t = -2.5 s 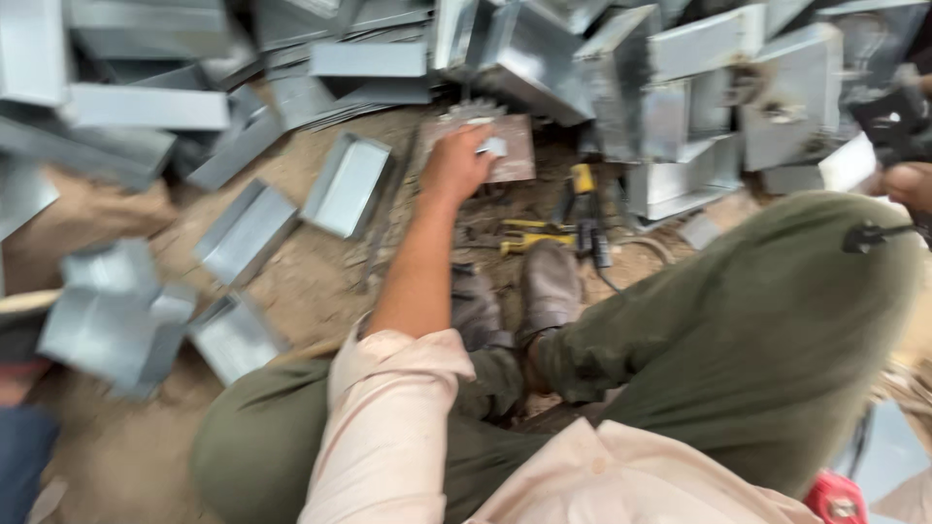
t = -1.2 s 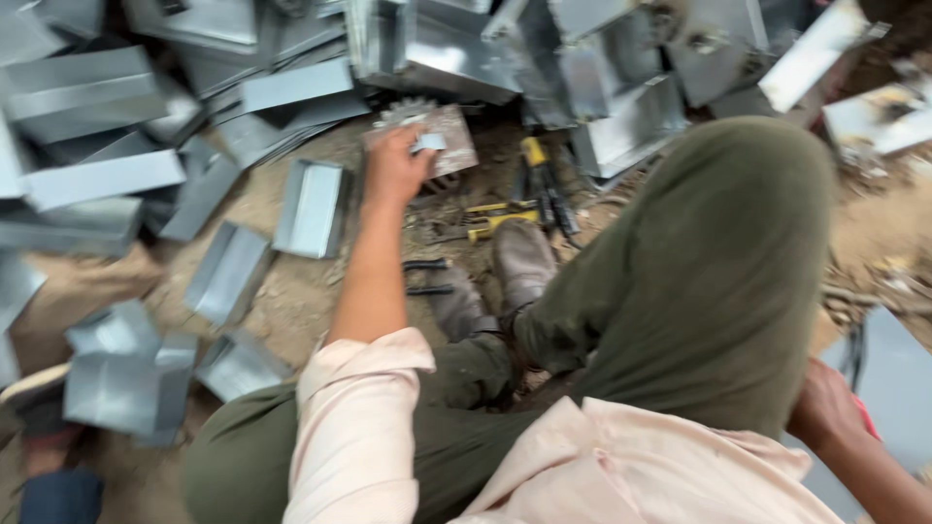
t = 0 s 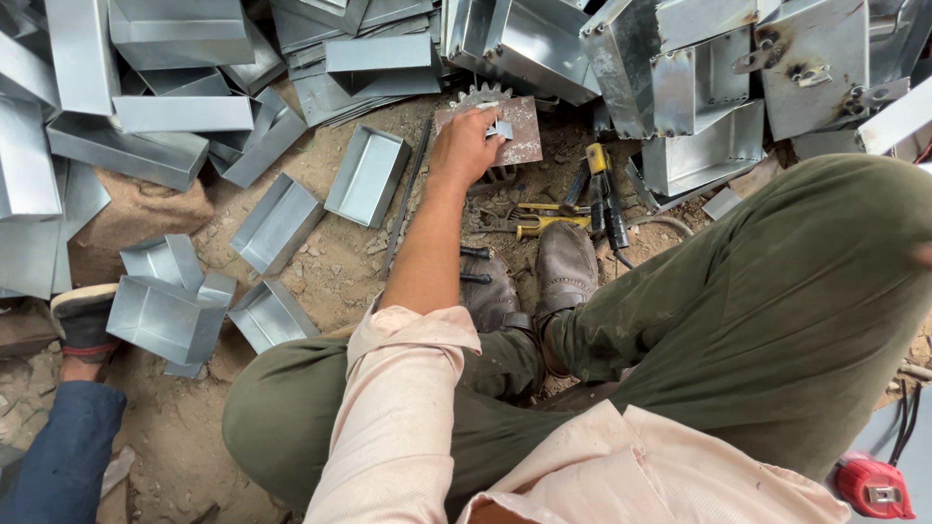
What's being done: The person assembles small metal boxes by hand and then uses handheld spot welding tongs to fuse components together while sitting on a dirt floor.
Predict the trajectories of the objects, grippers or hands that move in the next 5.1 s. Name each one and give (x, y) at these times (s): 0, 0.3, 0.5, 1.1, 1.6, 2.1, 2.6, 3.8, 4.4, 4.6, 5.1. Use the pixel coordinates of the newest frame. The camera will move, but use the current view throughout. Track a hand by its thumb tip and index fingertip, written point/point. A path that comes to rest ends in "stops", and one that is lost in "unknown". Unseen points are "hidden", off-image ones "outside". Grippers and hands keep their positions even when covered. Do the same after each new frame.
yellow and black welding electrode holder: (604, 192) (604, 192) (604, 192) (604, 192) (604, 192) (604, 192) (604, 192) (604, 192) (604, 192) (604, 192) (590, 177)
right hand: (782, 272)/(810, 204) (594, 341)/(556, 267) (578, 336)/(544, 282) (578, 338)/(544, 286) (578, 340)/(545, 287) (575, 340)/(541, 289) (574, 339)/(542, 288) (577, 341)/(542, 291) (557, 299)/(558, 260) (543, 212)/(576, 202) (576, 204)/(623, 180)

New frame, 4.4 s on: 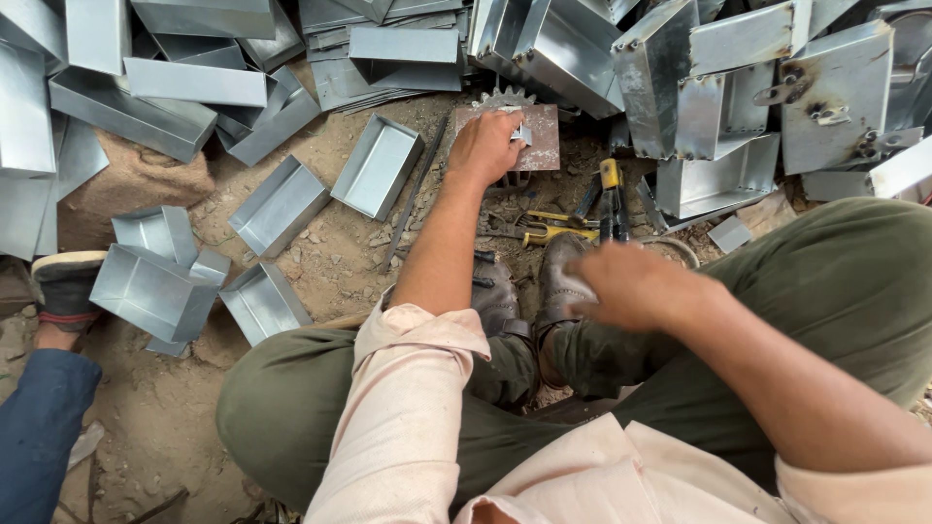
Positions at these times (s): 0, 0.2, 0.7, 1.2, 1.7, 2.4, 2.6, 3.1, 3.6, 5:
yellow and black welding electrode holder: (613, 204) (613, 204) (606, 189) (608, 185) (603, 168) (564, 141) stops
right hand: (570, 312)/(573, 272) (560, 222)/(593, 216) (589, 217)/(637, 198) (589, 212)/(626, 203) (581, 200)/(624, 177) (536, 185)/(571, 168) (532, 184)/(572, 166) (531, 189)/(575, 165) (533, 191)/(578, 164) (538, 191)/(583, 161)

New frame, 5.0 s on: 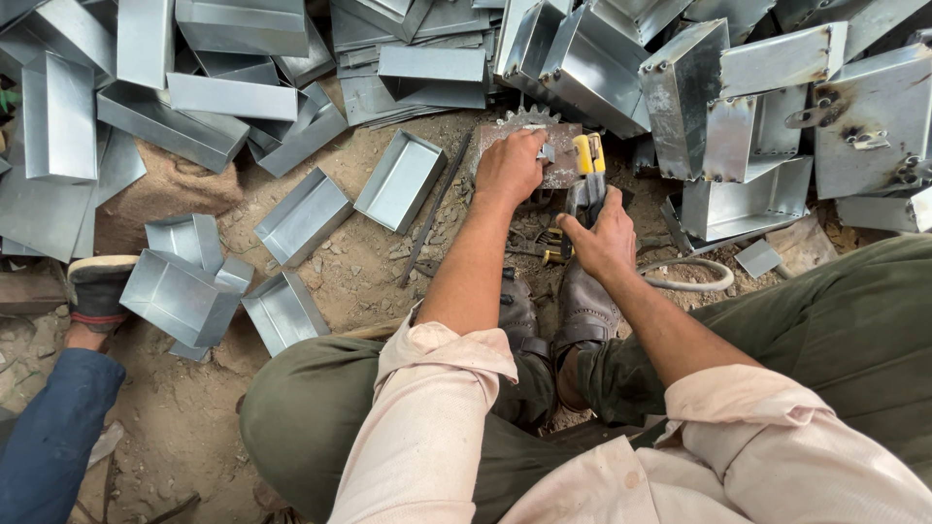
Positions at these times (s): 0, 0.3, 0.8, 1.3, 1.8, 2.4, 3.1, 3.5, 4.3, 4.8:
yellow and black welding electrode holder: (588, 185) (591, 186) (595, 188) (594, 181) (594, 182) (594, 174) (624, 205) (577, 230) (578, 232) (579, 253)
right hand: (562, 218)/(609, 189) (565, 220)/(611, 191) (569, 222)/(614, 191) (569, 217)/(612, 188) (569, 215)/(614, 183) (572, 214)/(613, 186) (599, 213)/(615, 214) (579, 204)/(572, 228) (580, 210)/(571, 231) (579, 212)/(571, 234)

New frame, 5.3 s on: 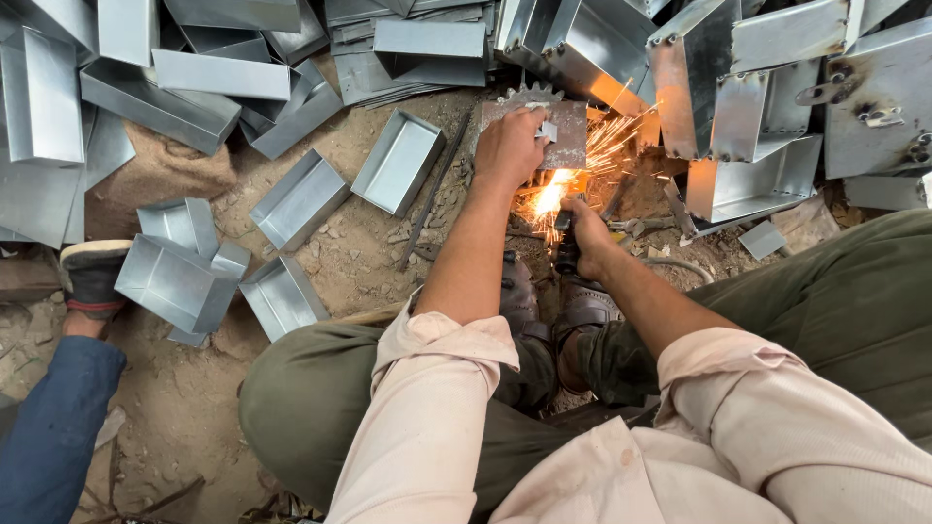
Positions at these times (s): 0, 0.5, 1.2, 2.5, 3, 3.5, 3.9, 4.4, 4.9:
yellow and black welding electrode holder: (566, 233) (627, 175) (582, 156) (585, 155) (581, 159) (590, 211) (532, 227) (523, 236) (526, 235)
right hand: (563, 202)/(559, 218) (593, 207)/(636, 192) (559, 193)/(595, 164) (558, 189)/(587, 173) (559, 198)/(595, 167) (578, 207)/(576, 219) (521, 255)/(554, 227) (516, 267)/(539, 226) (520, 267)/(544, 223)

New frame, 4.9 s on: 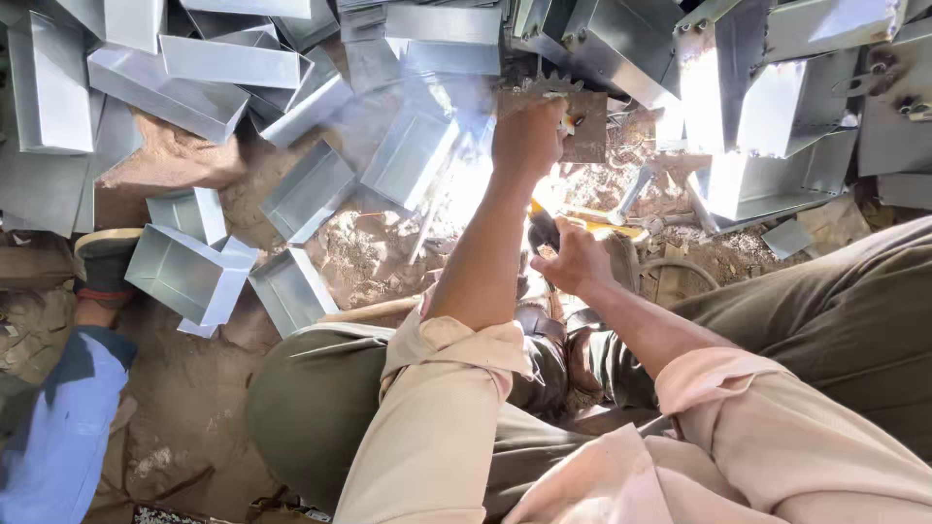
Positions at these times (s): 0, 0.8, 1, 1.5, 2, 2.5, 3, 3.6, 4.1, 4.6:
yellow and black welding electrode holder: (542, 230) (624, 158) (615, 151) (609, 156) (607, 159) (631, 146) (614, 157) (609, 159) (607, 161) (628, 152)
right hand: (534, 262)/(561, 219) (596, 187)/(625, 175) (585, 184)/(614, 173) (579, 187)/(611, 172) (580, 190)/(611, 172) (597, 175)/(627, 166) (583, 189)/(617, 176) (579, 190)/(607, 176) (578, 192)/(605, 175) (595, 182)/(626, 164)

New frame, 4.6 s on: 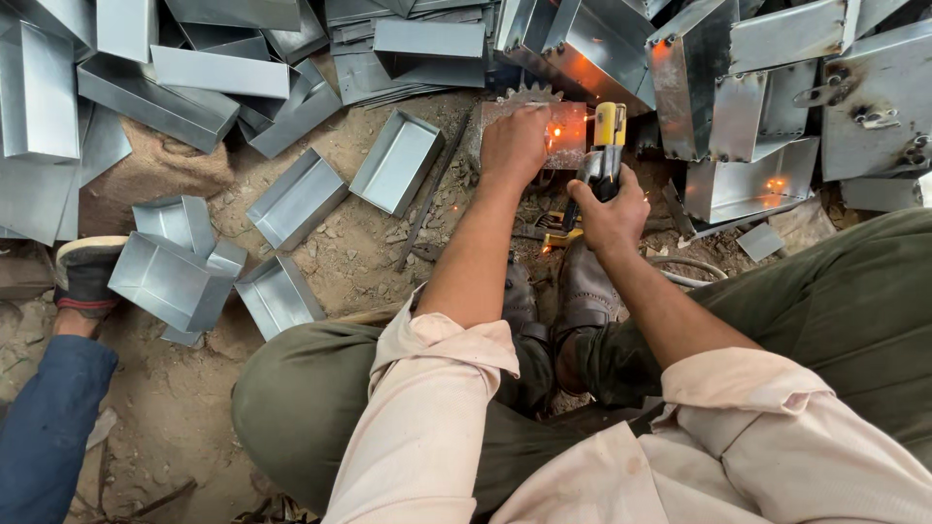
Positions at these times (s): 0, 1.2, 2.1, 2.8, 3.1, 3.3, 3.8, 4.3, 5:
yellow and black welding electrode holder: (604, 154) (608, 171) (622, 190) stops
small flat metal tab: hidden hidden hidden (509, 108) (511, 111) (510, 112) (528, 120) (532, 120) (536, 115)
left hand: (540, 132)/(541, 122) (549, 136)/(546, 106) (494, 96)/(491, 90) (512, 116)/(506, 113) (515, 119)/(506, 118) (517, 122)/(509, 106) (535, 137)/(530, 104) (532, 138)/(530, 98) (536, 136)/(534, 106)
right hand: (574, 184)/(603, 166) (579, 198)/(611, 184) (599, 207)/(637, 205) (603, 203)/(628, 205) stops

